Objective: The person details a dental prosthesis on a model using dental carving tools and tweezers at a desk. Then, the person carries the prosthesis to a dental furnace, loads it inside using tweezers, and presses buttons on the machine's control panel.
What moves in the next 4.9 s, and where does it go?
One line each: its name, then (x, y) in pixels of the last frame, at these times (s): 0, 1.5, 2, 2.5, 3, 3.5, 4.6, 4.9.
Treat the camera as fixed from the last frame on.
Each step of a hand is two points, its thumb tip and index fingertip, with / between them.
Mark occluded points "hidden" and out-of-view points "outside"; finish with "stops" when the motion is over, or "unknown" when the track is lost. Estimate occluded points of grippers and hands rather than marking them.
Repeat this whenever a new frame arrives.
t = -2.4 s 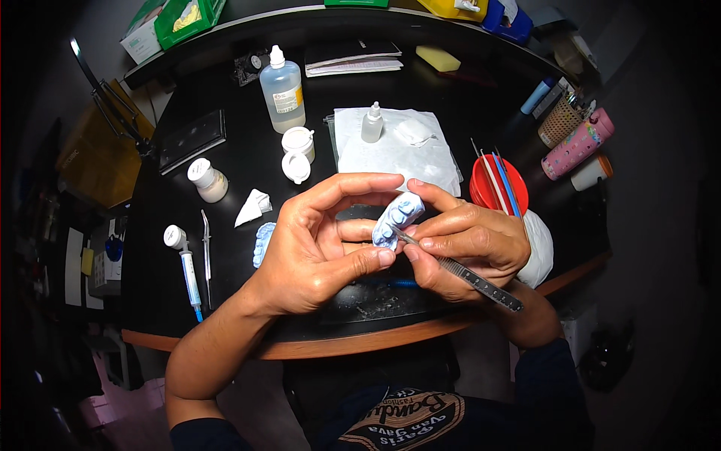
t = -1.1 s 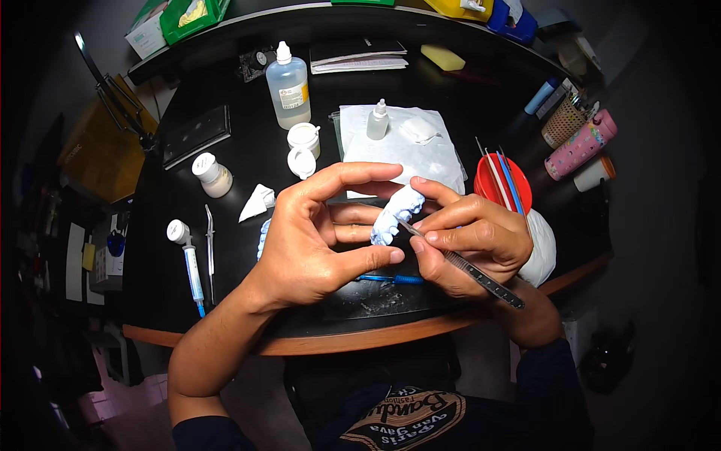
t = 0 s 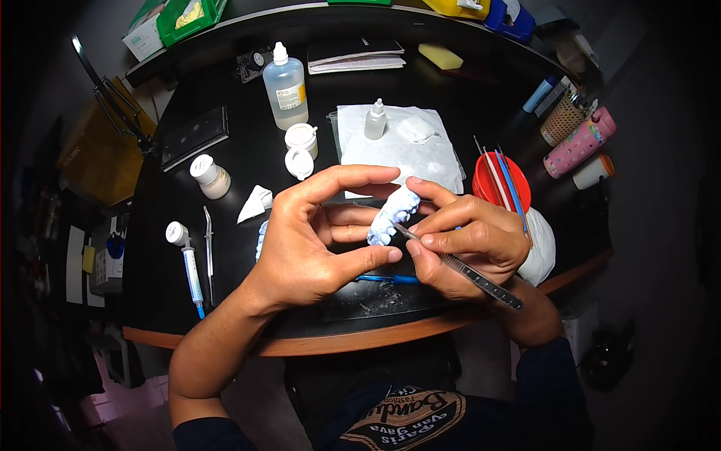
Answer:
light blue partial dental model: (392, 215) (328, 161) (268, 224) (272, 296) (285, 303) (268, 302) (277, 305) (277, 304)
flat-handled metal carving scalpel: (460, 266) (409, 238) hidden hidden hidden (408, 248) stops
blue toothbrush: (403, 280) (403, 280) (405, 279) (365, 257) (347, 307) (359, 321) (400, 273) (405, 289)
left hand: (394, 250)/(396, 169) (345, 188)/(334, 128) (291, 241)/(258, 195) (296, 300)/(257, 267) (307, 314)/(273, 273) (285, 318)/(252, 272) (301, 321)/(265, 274) (300, 320)/(265, 274)
right hand: (413, 240)/(424, 234) (399, 241)/(416, 231) (393, 261)/(404, 243) (365, 254)/(366, 245) (349, 295)/(335, 286) (363, 313)/(349, 302) (412, 271)/(409, 259) (422, 289)/(418, 286)

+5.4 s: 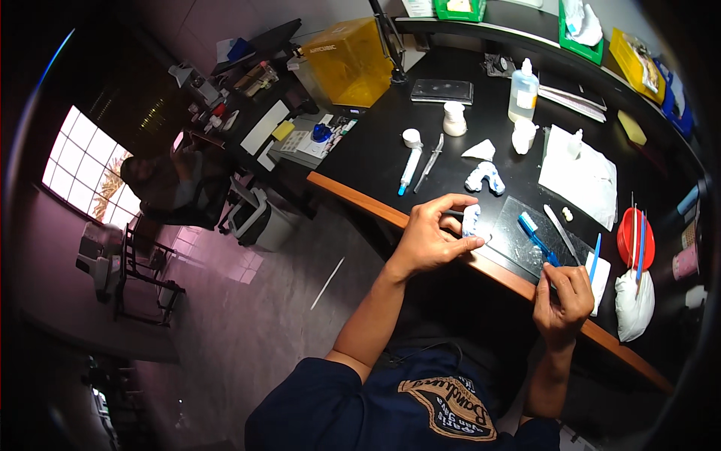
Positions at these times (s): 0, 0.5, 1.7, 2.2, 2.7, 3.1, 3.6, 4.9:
light blue partial dental model: (471, 221) (477, 222) (461, 217) (459, 224) (473, 223) (485, 229) (509, 241) (509, 237)
left hand: (480, 239)/(476, 200) (484, 236)/(479, 200) (475, 234)/(472, 195) (468, 244)/(466, 205) (483, 240)/(479, 205) (490, 249)/(491, 205) (511, 261)/(517, 214) (514, 260)/(518, 215)
right hand: (549, 271)/(550, 263) (543, 268)/(543, 262) (594, 318)/(631, 291) unknown

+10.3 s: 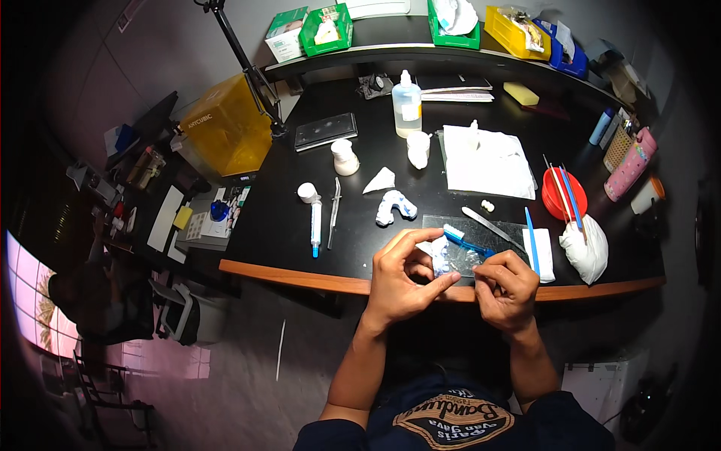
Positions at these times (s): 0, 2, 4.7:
light blue partial dental model: (439, 256) (405, 246) (421, 245)
left hand: (454, 271)/(441, 231) (418, 262)/(403, 216) (434, 260)/(421, 219)
right hand: (481, 274)/(478, 266) (458, 279)/(472, 280) (540, 265)/(541, 260)

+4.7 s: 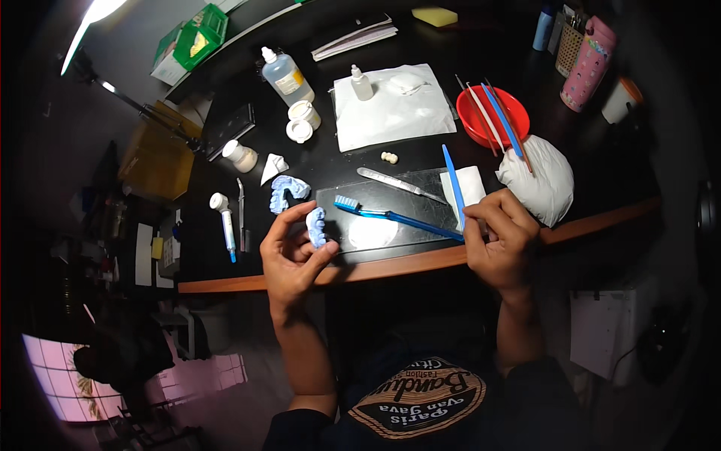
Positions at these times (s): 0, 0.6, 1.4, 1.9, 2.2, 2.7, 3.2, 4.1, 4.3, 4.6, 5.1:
light blue partial dental model: (317, 227) (319, 215) (325, 217) (328, 216) (336, 214) (312, 209) (311, 215) (317, 217) (312, 213) (327, 204) (320, 114)
flat-handled metal carving scalpel: (401, 185) (401, 185) (401, 185) (401, 185) (401, 185) (401, 185) (401, 185) (396, 171) (373, 142) (374, 91) (414, 178)
left hand: (334, 239)/(310, 198) (336, 227)/(317, 193) (341, 225)/(318, 193) (344, 222)/(320, 191) (348, 223)/(324, 192) (331, 218)/(302, 184) (331, 226)/(303, 192) (334, 228)/(308, 193) (330, 226)/(305, 189) (345, 215)/(320, 179) (344, 123)/(311, 91)
right hand: (474, 213)/(471, 209) (470, 199)/(467, 197) (475, 201)/(471, 200) (480, 195)/(477, 194) (482, 195)/(480, 193) (479, 204)/(480, 201) (431, 190)/(429, 185) (415, 170)/(413, 163) (390, 139)/(392, 135) (368, 104)/(365, 97) (384, 145)/(377, 144)

